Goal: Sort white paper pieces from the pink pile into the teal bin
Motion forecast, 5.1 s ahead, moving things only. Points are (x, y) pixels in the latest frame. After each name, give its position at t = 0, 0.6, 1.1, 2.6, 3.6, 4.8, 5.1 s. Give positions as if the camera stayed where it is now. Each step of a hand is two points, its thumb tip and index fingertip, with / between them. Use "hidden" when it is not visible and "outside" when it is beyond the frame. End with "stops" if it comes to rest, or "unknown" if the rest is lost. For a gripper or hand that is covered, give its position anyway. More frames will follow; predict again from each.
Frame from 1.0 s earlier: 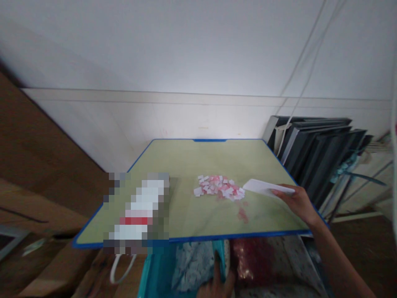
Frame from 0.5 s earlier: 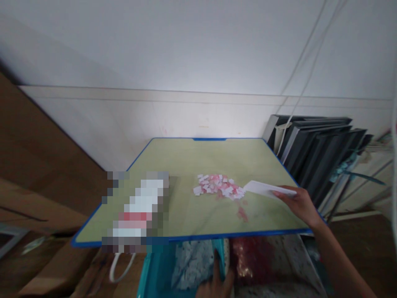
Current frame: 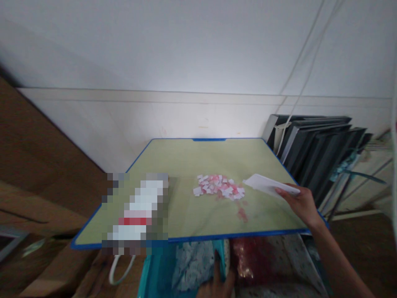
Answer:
white plastic scraper: (270, 186) (273, 188) (284, 187) (272, 192) (269, 194) (275, 199) (277, 197)
right hand: (276, 189)/(274, 190) (278, 193)/(276, 194) (290, 191)/(288, 190) (277, 195)/(275, 195) (275, 198)/(273, 198) (282, 202)/(278, 202) (283, 201)/(278, 200)

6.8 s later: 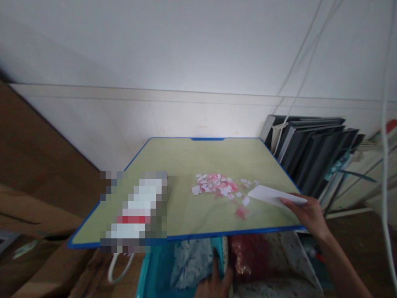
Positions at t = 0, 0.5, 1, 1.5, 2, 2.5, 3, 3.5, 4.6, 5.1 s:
white plastic scraper: (276, 196) (275, 194) (282, 191) (274, 202) (278, 197) (274, 188) (275, 189) (271, 196) (263, 201) (256, 196)
left hand: (221, 289)/(232, 263) (224, 296)/(232, 260) (227, 297)/(232, 264) outside/(232, 261) (227, 297)/(232, 262) (219, 289)/(233, 262) (219, 288)/(231, 265) (218, 290)/(232, 261) (221, 288)/(231, 263) (223, 290)/(231, 265)
right hand: (282, 200)/(281, 201) (281, 201)/(279, 200) (289, 196)/(286, 196) (280, 206)/(275, 203) (283, 202)/(280, 201) (279, 194)/(276, 192) (282, 194)/(280, 193) (277, 200)/(275, 201) (269, 202)/(264, 202) (259, 200)/(253, 197)

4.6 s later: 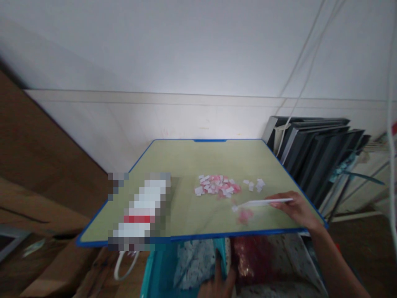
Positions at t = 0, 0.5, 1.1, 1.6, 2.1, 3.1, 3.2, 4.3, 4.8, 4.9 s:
white plastic scraper: (265, 203) (258, 197) (263, 206) (260, 197) (265, 191) (271, 192) (271, 190) (261, 184) (265, 187) (263, 188)
right hand: (272, 204)/(266, 203) (261, 201)/(255, 199) (266, 206)/(260, 205) (266, 202)/(260, 200) (269, 194)/(264, 194) (273, 194)/(268, 192) (275, 195)/(269, 192) (263, 183)/(264, 189) (268, 187)/(267, 192) (267, 188)/(267, 194)

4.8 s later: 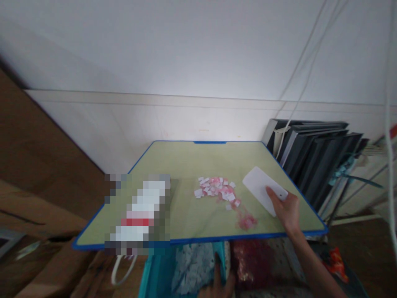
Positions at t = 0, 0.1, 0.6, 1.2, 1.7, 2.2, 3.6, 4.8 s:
white plastic scraper: (265, 190) (263, 190) (265, 188) (260, 191) (273, 202) (267, 202) (275, 208) (265, 196)
right hand: (268, 190)/(267, 194) (267, 191)/(267, 197) (270, 189)/(270, 195) (265, 192)/(265, 198) (278, 206)/(273, 205) (273, 205)/(269, 205) (282, 210)/(274, 209) (272, 200)/(267, 199)

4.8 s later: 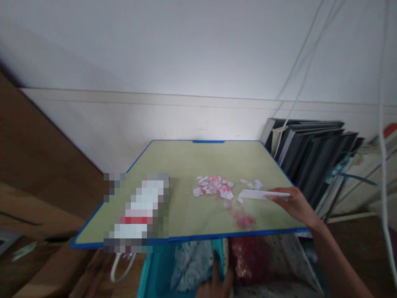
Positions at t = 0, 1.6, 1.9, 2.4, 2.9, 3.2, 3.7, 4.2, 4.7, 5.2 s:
white plastic scraper: (264, 195) (272, 198) (264, 203) (264, 207) (260, 205) (255, 199) (252, 200) (258, 201) (264, 201) (266, 205)
right hand: (270, 198)/(265, 198) (279, 202)/(275, 202) (271, 204)/(265, 204) (267, 208)/(260, 208) (265, 208)/(257, 206) (262, 205)/(255, 204) (259, 205)/(252, 204) (263, 203)/(258, 201) (269, 204)/(263, 202) (272, 205)/(269, 208)

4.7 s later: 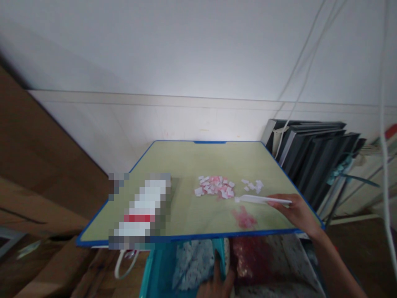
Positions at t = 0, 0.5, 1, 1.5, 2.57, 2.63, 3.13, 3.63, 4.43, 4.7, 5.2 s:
white plastic scraper: (264, 200) (267, 204) (263, 200) (261, 200) (253, 199) (247, 199) (254, 209) (236, 213) (279, 198) (272, 202) (276, 204)
left hand: (221, 289)/(233, 262) (221, 290)/(234, 262) (220, 290)/(234, 263) (222, 290)/(234, 263) (222, 292)/(233, 265) (222, 290)/(233, 264) (221, 291)/(234, 262) (221, 293)/(233, 263) outside/(233, 266) outside/(230, 268) outside/(232, 262)
right hand: (269, 203)/(264, 202) (273, 205)/(269, 208) (269, 203)/(265, 205) (268, 203)/(264, 204) (257, 203)/(252, 202) (252, 203)/(246, 202) (263, 209)/(254, 211) (247, 203)/(238, 198) (288, 201)/(283, 202) (280, 205)/(277, 206) (284, 205)/(283, 207)

